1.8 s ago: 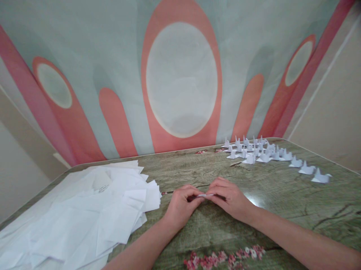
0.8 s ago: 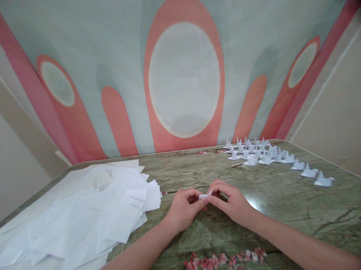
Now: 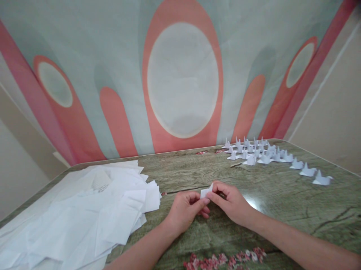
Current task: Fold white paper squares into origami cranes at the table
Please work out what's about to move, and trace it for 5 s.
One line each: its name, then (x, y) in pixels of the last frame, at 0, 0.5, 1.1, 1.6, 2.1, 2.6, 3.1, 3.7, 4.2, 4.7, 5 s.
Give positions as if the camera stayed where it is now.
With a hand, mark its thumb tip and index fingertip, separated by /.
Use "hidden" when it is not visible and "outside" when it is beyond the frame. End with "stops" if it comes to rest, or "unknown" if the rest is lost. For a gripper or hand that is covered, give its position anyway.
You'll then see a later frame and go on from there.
white paper origami crane: (206, 192) (208, 190) (210, 187) (210, 189) (211, 193) (211, 193) (212, 195) (213, 195) (211, 205) (205, 197) (203, 193)
left hand: (211, 200)/(208, 207) (208, 198)/(209, 207) (206, 199)/(204, 193) (208, 202)/(205, 195) (210, 205)/(209, 198) (210, 206)/(209, 199) (212, 208)/(211, 201) (205, 199)/(209, 197) (205, 196)/(208, 201) (204, 192)/(204, 195) (203, 193)/(202, 192)
right hand: (208, 194)/(214, 202) (210, 190)/(210, 196) (212, 185)/(214, 195) (212, 187)/(214, 196) (213, 190)/(215, 197) (213, 190)/(215, 199) (214, 192)/(215, 200) (215, 193)/(216, 200) (213, 203)/(215, 210) (209, 195)/(208, 192) (209, 193)/(212, 191)

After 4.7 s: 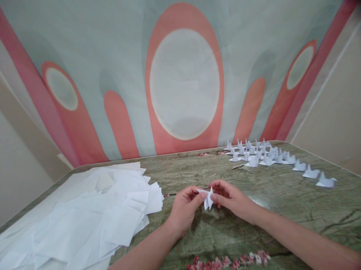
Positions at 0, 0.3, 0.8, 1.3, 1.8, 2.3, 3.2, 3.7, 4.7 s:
left hand: (207, 193)/(207, 196) (206, 194)/(204, 193) (206, 196)/(209, 196) (206, 197)/(206, 197) (206, 195)/(205, 195) (205, 197)/(204, 196) (206, 199)/(206, 198) stops

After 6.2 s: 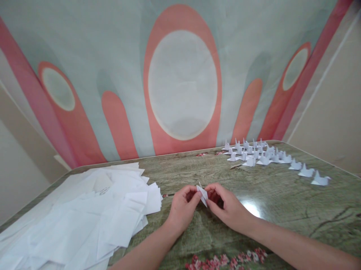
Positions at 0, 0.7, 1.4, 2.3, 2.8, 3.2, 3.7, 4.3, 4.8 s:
white paper origami crane: (202, 194) (206, 199) (208, 203) (206, 197) (206, 197) (205, 194) (202, 191) (200, 188) (202, 192)
left hand: (203, 194)/(203, 195) (206, 198)/(204, 199) (208, 202)/(205, 203) (207, 199)/(202, 197) (206, 200)/(203, 197) (205, 201)/(201, 195) (202, 197)/(198, 192) (201, 191)/(196, 188) (204, 195)/(204, 193)
right hand: (208, 202)/(206, 195) (209, 195)/(210, 199) (209, 197)/(213, 202) (207, 196)/(208, 199) (209, 197)/(210, 202) (210, 197)/(212, 202) (211, 201)/(205, 198) (211, 205)/(200, 193) (210, 199)/(209, 194)

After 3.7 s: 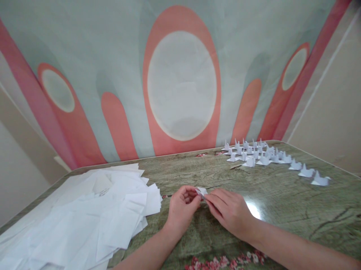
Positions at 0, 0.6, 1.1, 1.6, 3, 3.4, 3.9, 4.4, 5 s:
white paper origami crane: (201, 192) (199, 188) (202, 193) (203, 199) (204, 202) (206, 197) (204, 194) stops
left hand: (201, 197)/(198, 193) (200, 192)/(195, 189) (203, 196)/(204, 194) (205, 198)/(208, 190) (205, 198)/(198, 183) (206, 200)/(201, 186) (203, 197)/(198, 189) stops
right hand: (210, 202)/(204, 199) (211, 206)/(200, 194) (210, 199)/(208, 195) (206, 200)/(210, 206) (203, 202)/(208, 200) (206, 197)/(209, 191) (204, 200)/(209, 206) (205, 202)/(211, 210) (204, 202)/(212, 210)

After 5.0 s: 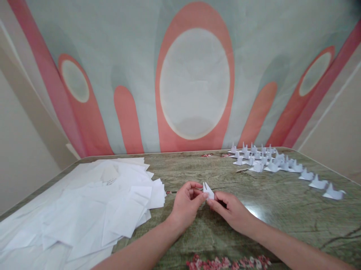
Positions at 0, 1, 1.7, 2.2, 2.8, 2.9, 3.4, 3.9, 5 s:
white paper origami crane: (208, 192) (210, 204) (219, 217) (208, 199) (211, 205) stops
left hand: (208, 195)/(202, 189) (206, 192)/(208, 202) (220, 214)/(224, 212) (211, 196)/(210, 199) (216, 202)/(213, 204) (216, 202)/(213, 203) (215, 201)/(211, 203) (215, 200)/(211, 204) (213, 199)/(210, 203)
right hand: (209, 201)/(216, 209) (211, 201)/(215, 208) (218, 214)/(219, 221) (216, 196)/(218, 201) (217, 200)/(209, 192) (217, 201)/(209, 193) (217, 200)/(209, 193) (218, 200)/(212, 198) (218, 199)/(216, 202)

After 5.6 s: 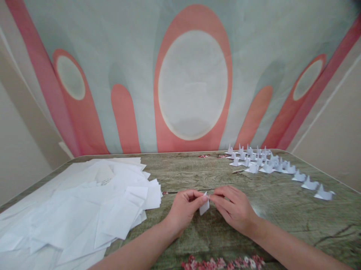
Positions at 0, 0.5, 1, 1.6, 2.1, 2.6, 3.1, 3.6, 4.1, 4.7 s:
white paper origami crane: (205, 204) (204, 205) (203, 203) (205, 203) (205, 203) (208, 200) (209, 202) (208, 199) (208, 196) (208, 199)
left hand: (209, 197)/(208, 202) (210, 198)/(207, 203) (208, 196)/(206, 202) (208, 196)/(208, 201) (207, 195)/(209, 200) (204, 192)/(211, 193) (207, 196)/(209, 197) (208, 198)/(204, 192) (207, 199)/(201, 191) (204, 200)/(207, 200)
right hand: (216, 201)/(209, 200) (215, 202)/(210, 203) (214, 203)/(210, 202) (215, 200)/(212, 200) (215, 201)/(212, 202) (209, 201)/(211, 208) (209, 201)/(213, 210) (210, 198)/(214, 207) (212, 196)/(213, 203) (215, 194)/(214, 198)

